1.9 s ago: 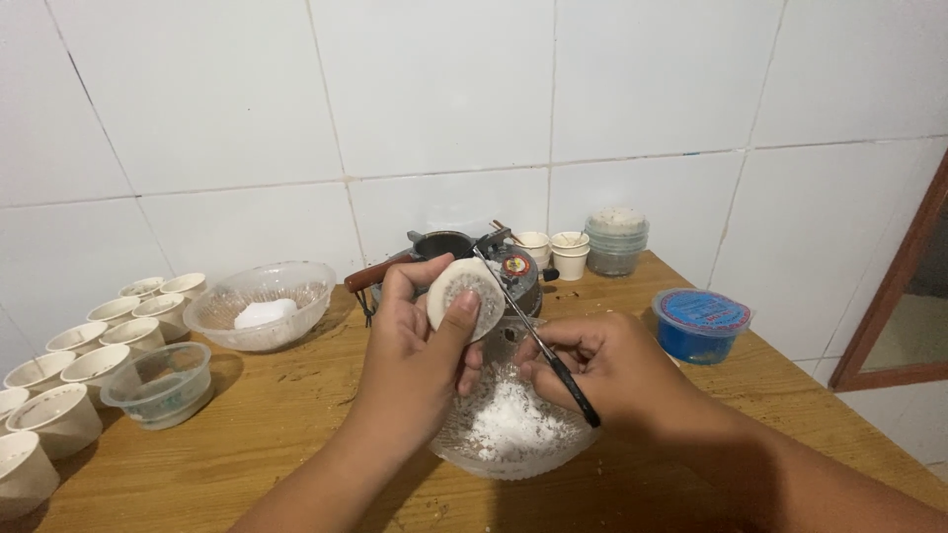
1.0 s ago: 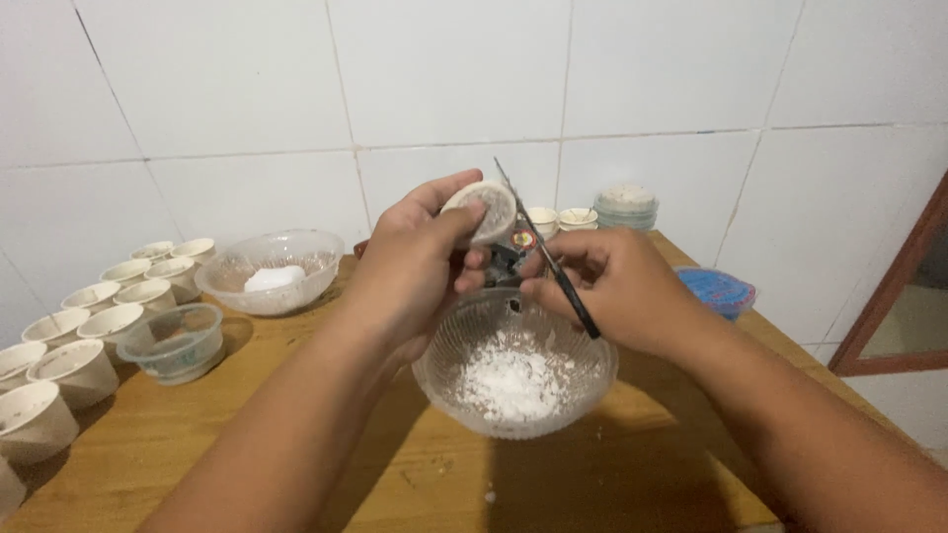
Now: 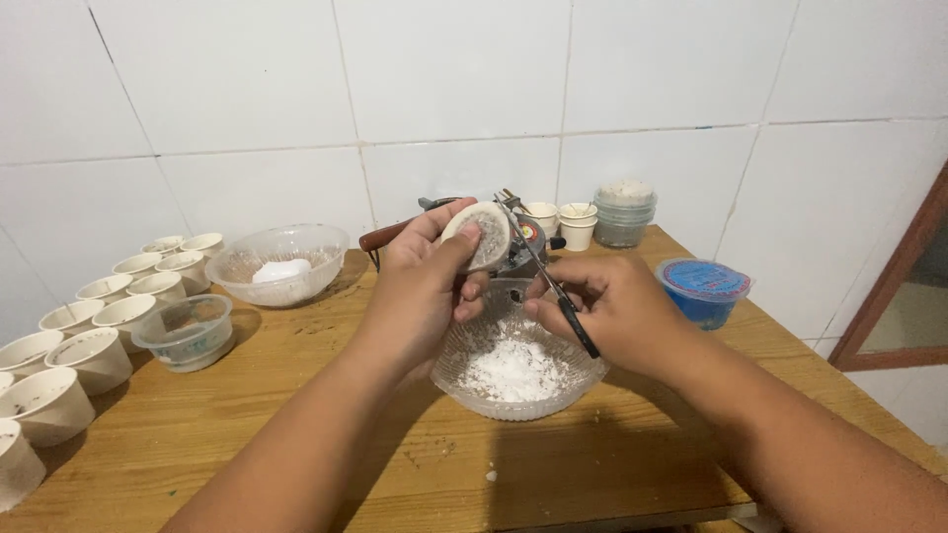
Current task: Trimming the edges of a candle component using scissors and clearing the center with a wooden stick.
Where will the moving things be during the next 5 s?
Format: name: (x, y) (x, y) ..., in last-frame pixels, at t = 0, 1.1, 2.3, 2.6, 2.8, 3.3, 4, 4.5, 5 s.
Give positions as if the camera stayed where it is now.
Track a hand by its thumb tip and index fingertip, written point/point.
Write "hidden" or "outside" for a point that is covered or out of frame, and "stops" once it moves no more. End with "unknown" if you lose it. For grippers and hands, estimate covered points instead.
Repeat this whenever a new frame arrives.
round white wax candle disc: (477, 237) (472, 235) (475, 235) (469, 231) (471, 233) (496, 248) (491, 245) stops
left hand: (473, 232)/(477, 209) (451, 223)/(469, 211) (463, 224)/(482, 216) (453, 221)/(473, 213) (452, 224)/(471, 210) (483, 235)/(503, 226) (475, 234)/(495, 221) stops
right hand: (530, 308)/(530, 291) (532, 306)/(532, 285) (542, 302)/(545, 295) (544, 295)/(543, 290) (536, 304)/(541, 288) (543, 296)/(552, 297) (541, 292)/(544, 285) (543, 300)/(557, 305) (529, 310)/(554, 310)

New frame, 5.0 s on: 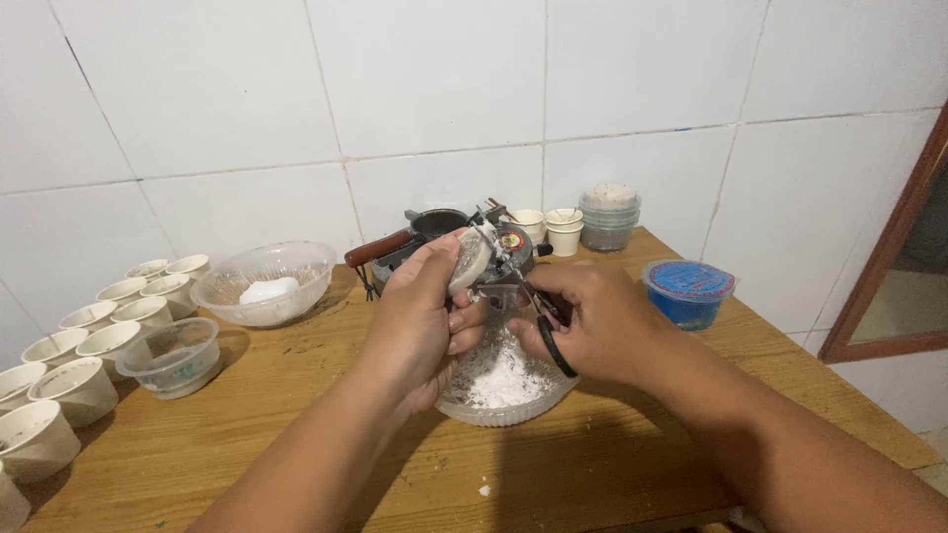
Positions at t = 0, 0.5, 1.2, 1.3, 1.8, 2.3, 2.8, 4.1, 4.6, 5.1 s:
right hand: (513, 321)/(538, 320) (521, 307)/(541, 312) (518, 312)/(534, 313) (523, 314)/(532, 308) (511, 328)/(520, 314) (521, 313)/(525, 305) (520, 318)/(527, 308) (523, 309)/(530, 305) (515, 331)/(532, 325) (524, 312)/(529, 309)

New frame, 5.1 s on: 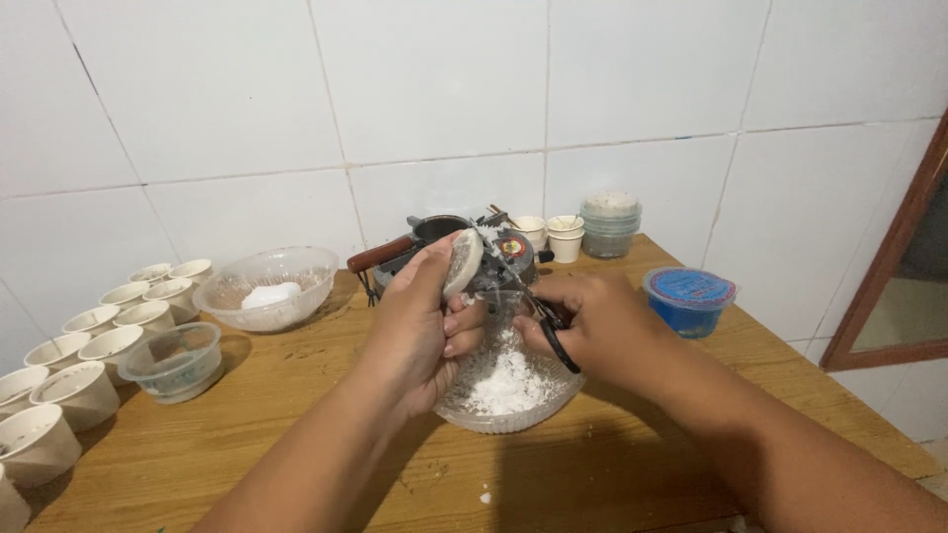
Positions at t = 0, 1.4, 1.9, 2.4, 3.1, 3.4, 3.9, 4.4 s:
round white wax candle disc: (464, 261) (468, 260) (456, 252) (469, 273) (503, 293) (478, 266) stops
black-handled scissors: (533, 301) (537, 298) (539, 288) (550, 267) (553, 269) (556, 275) (554, 275) (559, 262)
left hand: (446, 255)/(469, 239) (445, 244)/(473, 234) (458, 248)/(451, 241) (461, 284)/(457, 259) (478, 304)/(487, 296) (481, 277)/(471, 249) (475, 268)/(476, 246) (472, 262)/(473, 242)
right hand: (524, 318)/(529, 315) (518, 318)/(519, 309) (514, 315)/(522, 281) (588, 290)/(556, 229) (588, 288)/(561, 246) (600, 300)/(560, 245) (574, 309)/(563, 260) (565, 298)/(562, 247)

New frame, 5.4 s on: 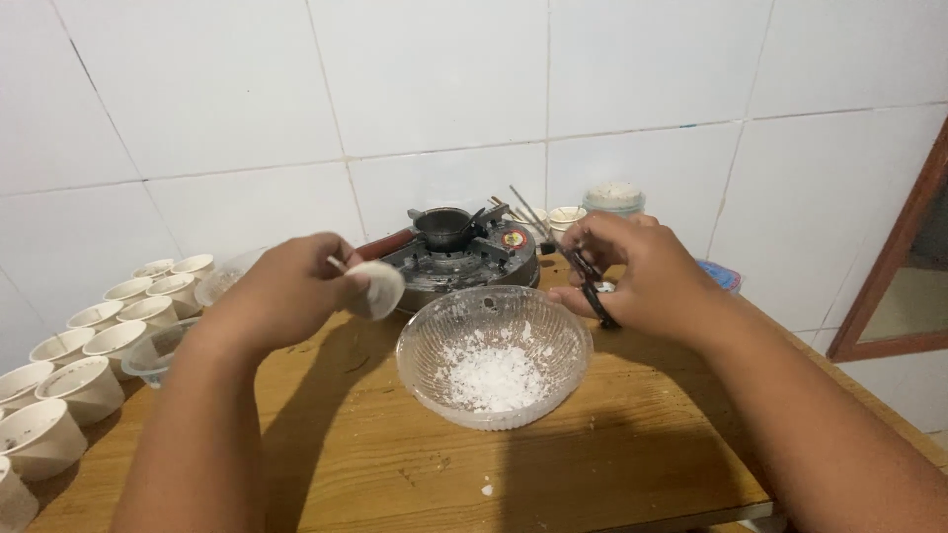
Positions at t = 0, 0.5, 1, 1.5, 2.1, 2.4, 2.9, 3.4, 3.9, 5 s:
round white wax candle disc: (373, 290) (367, 360) (371, 368) stops
black-handled scissors: (566, 255) (563, 276) (570, 264) (539, 274) (434, 283) (405, 292) (404, 297) (412, 301) (448, 297) (469, 230)
flat wooden stick: hidden hidden hidden hidden (634, 305) (634, 305) (645, 318) (647, 324) (632, 267) (504, 243)
left hand: (358, 288)/(360, 281) (360, 335)/(361, 334) (443, 289)/(440, 284) (573, 310)/(561, 262) (419, 263)/(438, 271) (399, 280)/(407, 289) (390, 272)/(405, 275) (397, 265)/(414, 298) (438, 243)/(441, 265) (470, 171)/(481, 174)
right hand: (556, 299)/(563, 255) (556, 313)/(569, 291) (527, 295)/(577, 298) (551, 321)/(519, 292) (649, 297)/(666, 303) (655, 320)/(654, 316) (666, 343)/(680, 337) (674, 348)/(687, 338) (670, 289)/(656, 283) (537, 236)/(556, 241)

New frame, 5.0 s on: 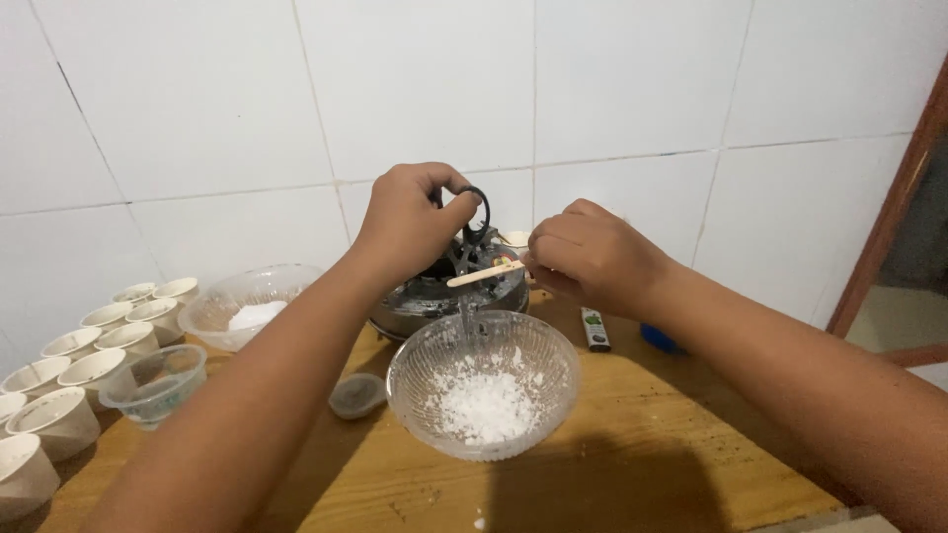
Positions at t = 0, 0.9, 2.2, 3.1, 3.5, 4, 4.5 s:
black-handled scissors: (461, 258) (463, 269) (466, 268) (475, 262) (478, 274) (479, 274) (467, 270)
flat wooden stick: (496, 271) (504, 302) (518, 307) (508, 319) (509, 348) (505, 334) (522, 300)
left hand: (462, 200)/(472, 202) (461, 209)/(469, 213) (454, 206)/(464, 203) (464, 214)/(464, 199) (459, 219)/(465, 190) (446, 220)/(473, 195) (463, 203)/(457, 191)
right hand: (528, 264)/(547, 268) (533, 307)/(544, 307) (536, 310)/(555, 313) (511, 327)/(533, 336) (528, 347)/(548, 364) (531, 336)/(552, 348) (533, 311)/(559, 308)

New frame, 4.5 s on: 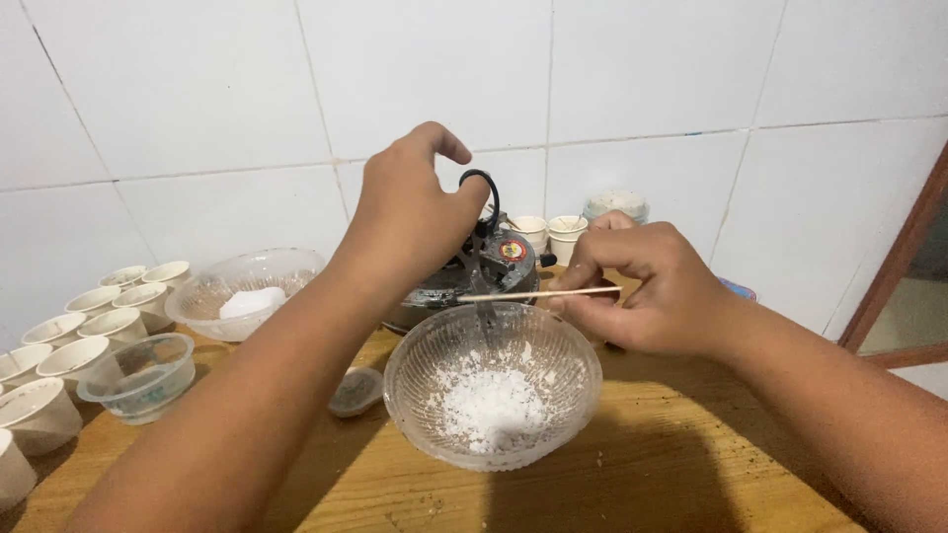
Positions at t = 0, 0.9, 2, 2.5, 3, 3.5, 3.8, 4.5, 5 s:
black-handled scissors: (476, 258) (446, 232) (460, 251) (464, 249) (439, 239) (452, 255) (472, 268) (467, 255) (466, 263)
flat wooden stick: (539, 293) (564, 247) (533, 295) (531, 286) (543, 300) (536, 319) (527, 310) (522, 275) (548, 258)
left hand: (472, 181)/(465, 168) (442, 110)/(456, 158) (455, 135)/(459, 175) (469, 132)/(457, 170) (431, 123)/(425, 162) (458, 152)/(448, 173) (490, 165)/(469, 178) (483, 158)/(454, 177) (466, 189)/(460, 174)
right hand: (549, 305)/(580, 302) (566, 263)/(581, 255) (549, 296)/(554, 290) (550, 288)/(549, 278) (556, 285)/(551, 294) (548, 316)/(549, 306) (538, 312)/(543, 308) (547, 285)/(543, 281) (571, 263)/(569, 275)

